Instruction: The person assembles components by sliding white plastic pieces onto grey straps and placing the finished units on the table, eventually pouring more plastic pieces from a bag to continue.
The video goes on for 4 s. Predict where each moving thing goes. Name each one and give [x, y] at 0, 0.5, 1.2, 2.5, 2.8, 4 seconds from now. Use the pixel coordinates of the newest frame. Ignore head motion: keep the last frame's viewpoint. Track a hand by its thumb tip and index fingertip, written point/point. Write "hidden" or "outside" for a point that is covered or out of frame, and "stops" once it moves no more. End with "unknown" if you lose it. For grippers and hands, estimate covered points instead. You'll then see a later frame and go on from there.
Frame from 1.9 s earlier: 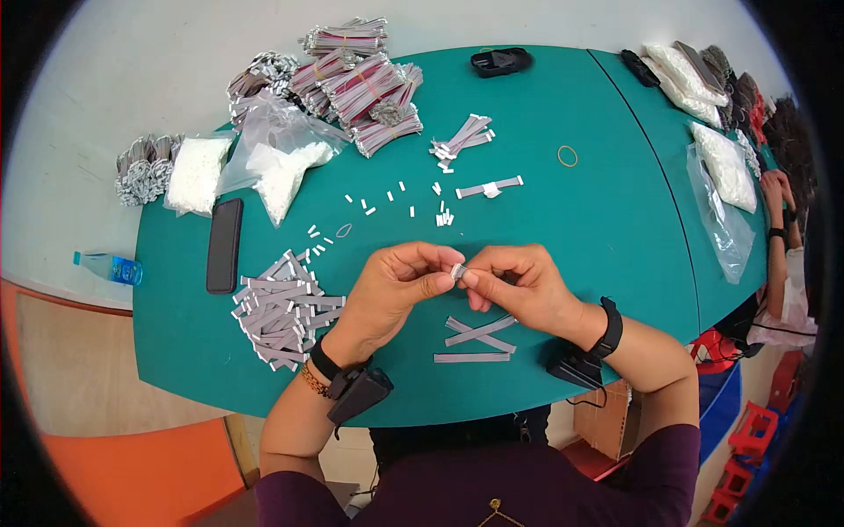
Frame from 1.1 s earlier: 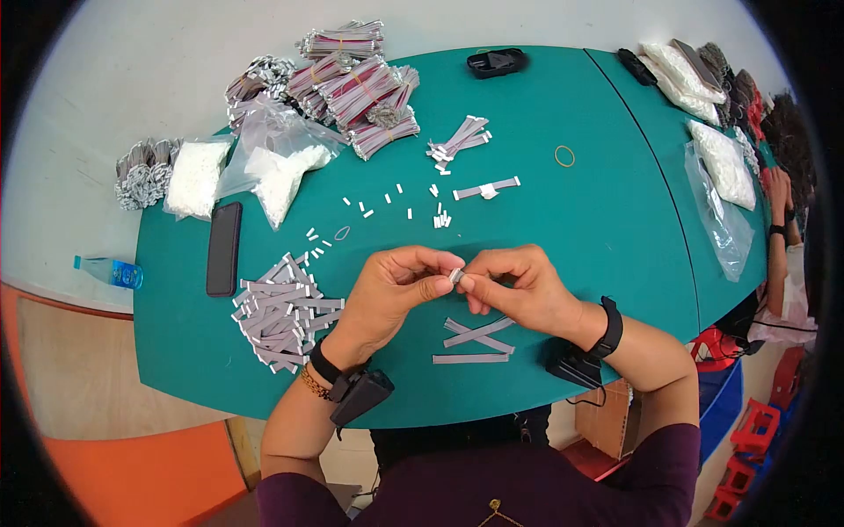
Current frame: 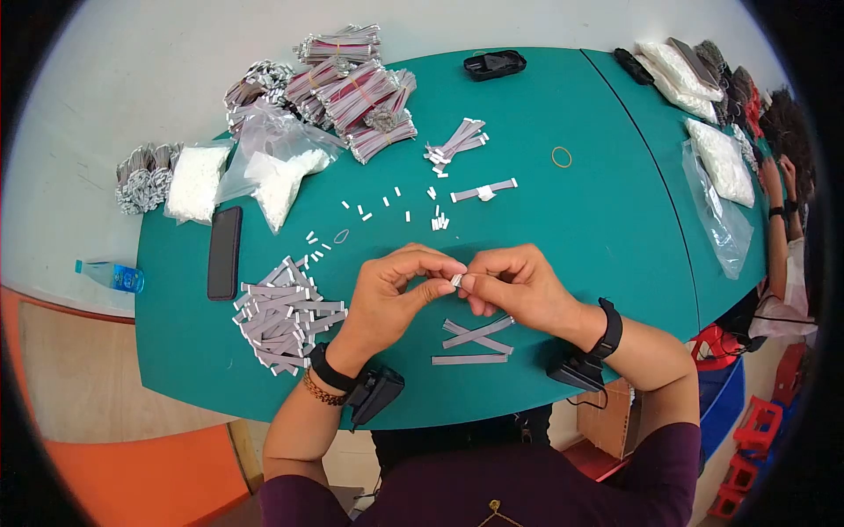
grey strap: [475, 290] [487, 302] [480, 295] [473, 279] [470, 261] [463, 298]
small white plastic piece: [456, 279] [457, 282] [457, 280] [452, 275] [430, 266] [476, 326]
left hand: [448, 287]/[455, 271] [451, 289]/[461, 272] [452, 288]/[460, 269] [450, 287]/[454, 270] [434, 273]/[429, 261] [447, 274]/[452, 265]
right hand: [466, 280]/[467, 299] [466, 279]/[468, 301] [467, 277]/[468, 299] [461, 281]/[462, 299] [465, 262]/[465, 267] [459, 283]/[456, 297]

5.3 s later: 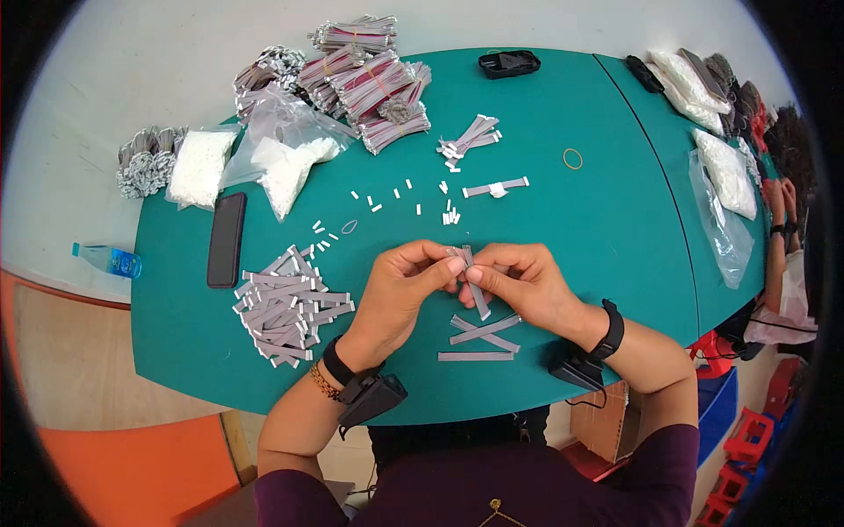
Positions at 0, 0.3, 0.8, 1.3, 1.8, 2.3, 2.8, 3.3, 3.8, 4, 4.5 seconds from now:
grey strap: [475, 286] [475, 284] [476, 290] [478, 295] [483, 292] [493, 284] [493, 274] [484, 266] [474, 270] stops
small white plastic piece: [485, 316] [486, 315] [487, 317] [491, 317] [499, 312] [516, 309] hidden hidden hidden hidden hidden
small white plastic piece: [418, 209] [418, 209] [418, 209] [418, 209] [418, 209] [418, 209] [422, 213] [464, 257] [460, 259] stops
left hand: [456, 262]/[461, 263] [455, 258]/[463, 261] [462, 266]/[465, 256] [461, 267]/[465, 256] [463, 268]/[467, 263] [403, 215]/[401, 201] [415, 218]/[415, 203] [455, 250]/[464, 251] [453, 260]/[466, 250] stops

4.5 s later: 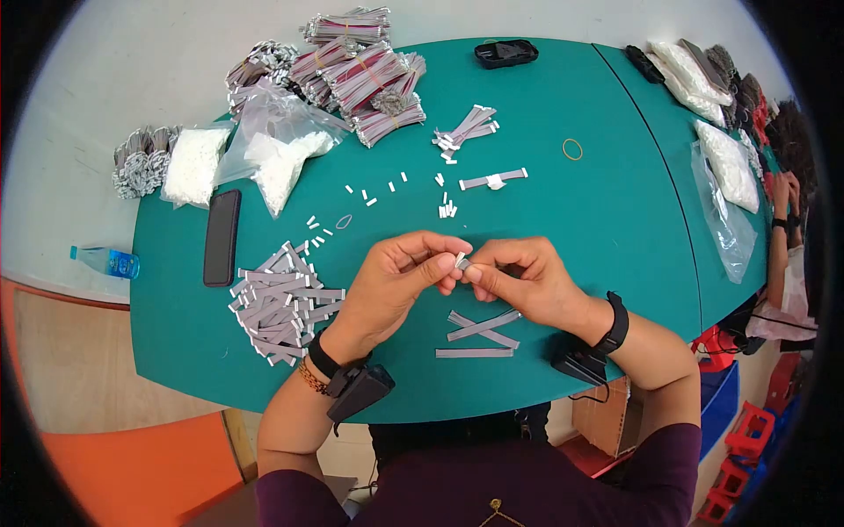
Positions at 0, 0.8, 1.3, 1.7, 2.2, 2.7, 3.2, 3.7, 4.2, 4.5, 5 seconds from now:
grey strap: [472, 267] [473, 267] [475, 268] [476, 268] [477, 271] [477, 270] [477, 268] [478, 271] [480, 276] [478, 273] [380, 260]
small white plastic piece: [459, 260] [461, 261] [462, 263] [463, 264] [465, 267] [465, 267] [465, 265] [464, 270] [466, 275] [464, 273] [326, 262]
left hand: [450, 259]/[467, 248] [451, 261]/[467, 250] [452, 263]/[467, 253] [453, 264]/[468, 253] [457, 266]/[469, 255] [457, 268]/[469, 256] [460, 271]/[470, 255] [453, 273]/[468, 257] [460, 280]/[469, 265] [459, 279]/[468, 262] [324, 268]/[325, 247]
right hand: [472, 272]/[471, 285] [474, 270]/[472, 284] [475, 271]/[472, 285] [475, 271]/[472, 286] [474, 271]/[475, 289] [473, 268]/[475, 290] [474, 265]/[479, 289] [473, 272]/[474, 292] [475, 277]/[471, 298] [472, 274]/[469, 295] [499, 222]/[477, 241]

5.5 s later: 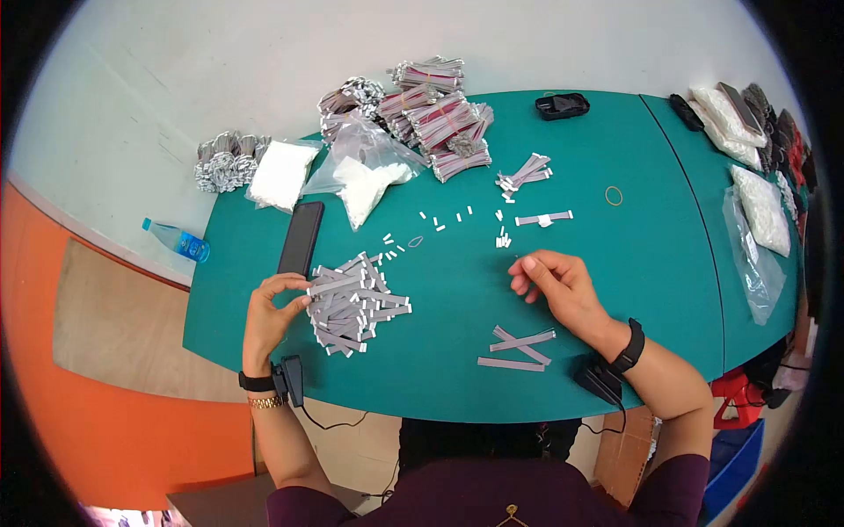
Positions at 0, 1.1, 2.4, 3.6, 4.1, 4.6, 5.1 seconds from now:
clear bag of white plastic pieces: [365, 169] [370, 172] [489, 215] [479, 222] [478, 230] [478, 236] [477, 229]
left hand: [307, 301]/[306, 288] [344, 170]/[347, 148] [468, 232]/[468, 192] [449, 235]/[455, 218] [460, 246]/[462, 227] [468, 260]/[475, 227] [457, 240]/[462, 223]
right hand: [529, 260]/[513, 275] [524, 267]/[511, 271] [538, 247]/[527, 236] [528, 257]/[518, 230] [533, 253]/[520, 228] [532, 254]/[517, 232] [547, 234]/[530, 224]

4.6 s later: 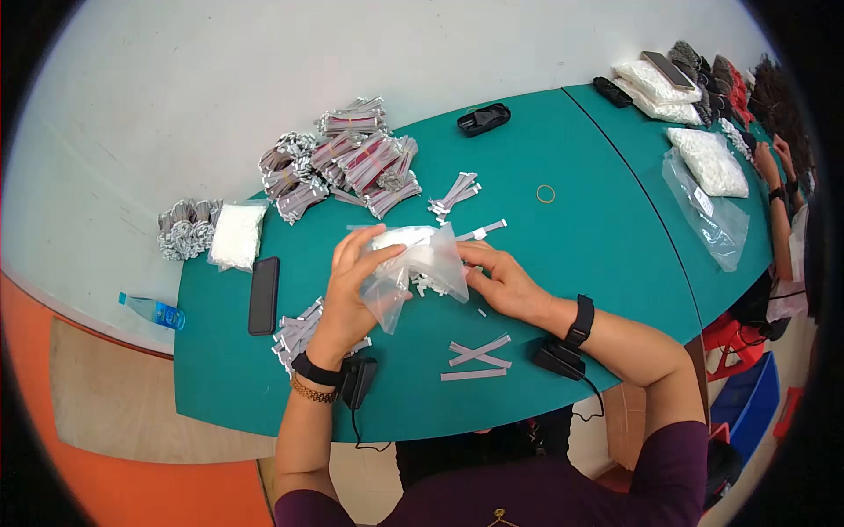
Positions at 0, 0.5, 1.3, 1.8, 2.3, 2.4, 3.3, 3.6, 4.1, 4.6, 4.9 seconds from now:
clear bag of white plastic pieces: [413, 263] [410, 257] [379, 232] [330, 224] stops
grey strap: [480, 350] [480, 350] [480, 350] [480, 350] [480, 350] [480, 350] [472, 354] [464, 299] [462, 303] stops
left hand: [404, 288]/[401, 258] [391, 272]/[392, 255] [375, 260]/[368, 258] [302, 236]/[321, 234] [314, 243]/[297, 228] [339, 241]/[325, 219] [441, 289]/[448, 272] [417, 273]/[427, 261] [438, 294]/[439, 287] [434, 293]/[436, 289] [439, 298]/[440, 298]
right hand: [465, 269]/[447, 252] [475, 248]/[458, 242] [472, 248]/[456, 233] [477, 241]/[464, 230] [495, 231]/[483, 218] [497, 234]/[483, 222] [472, 358]/[472, 348] [455, 300]/[462, 300] [451, 296]/[453, 297] [449, 299]/[441, 312] [450, 300]/[442, 314]

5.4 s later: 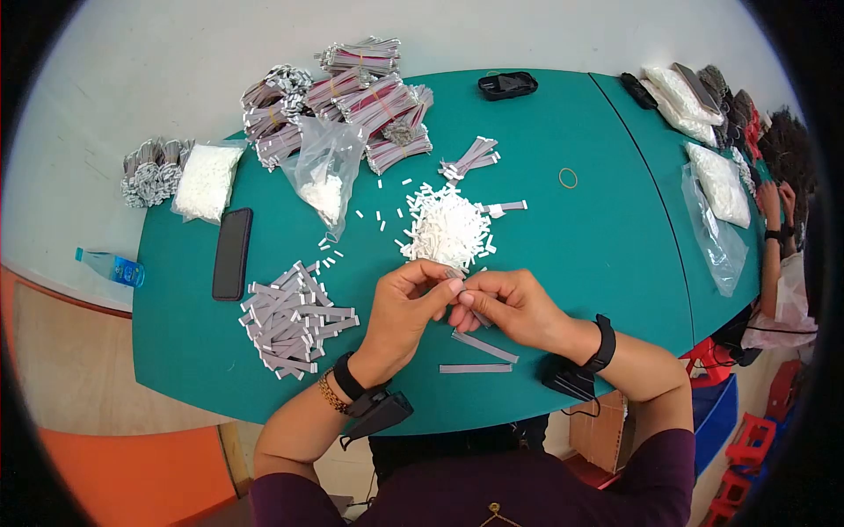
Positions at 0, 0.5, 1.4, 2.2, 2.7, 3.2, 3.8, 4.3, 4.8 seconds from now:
right hand: [466, 297]/[456, 311] [466, 295]/[454, 307] [473, 285]/[465, 290] [470, 288]/[463, 291] [475, 281]/[470, 287] [474, 282]/[468, 287] [474, 285]/[468, 292] [472, 291]/[469, 298] [468, 290]/[464, 299]

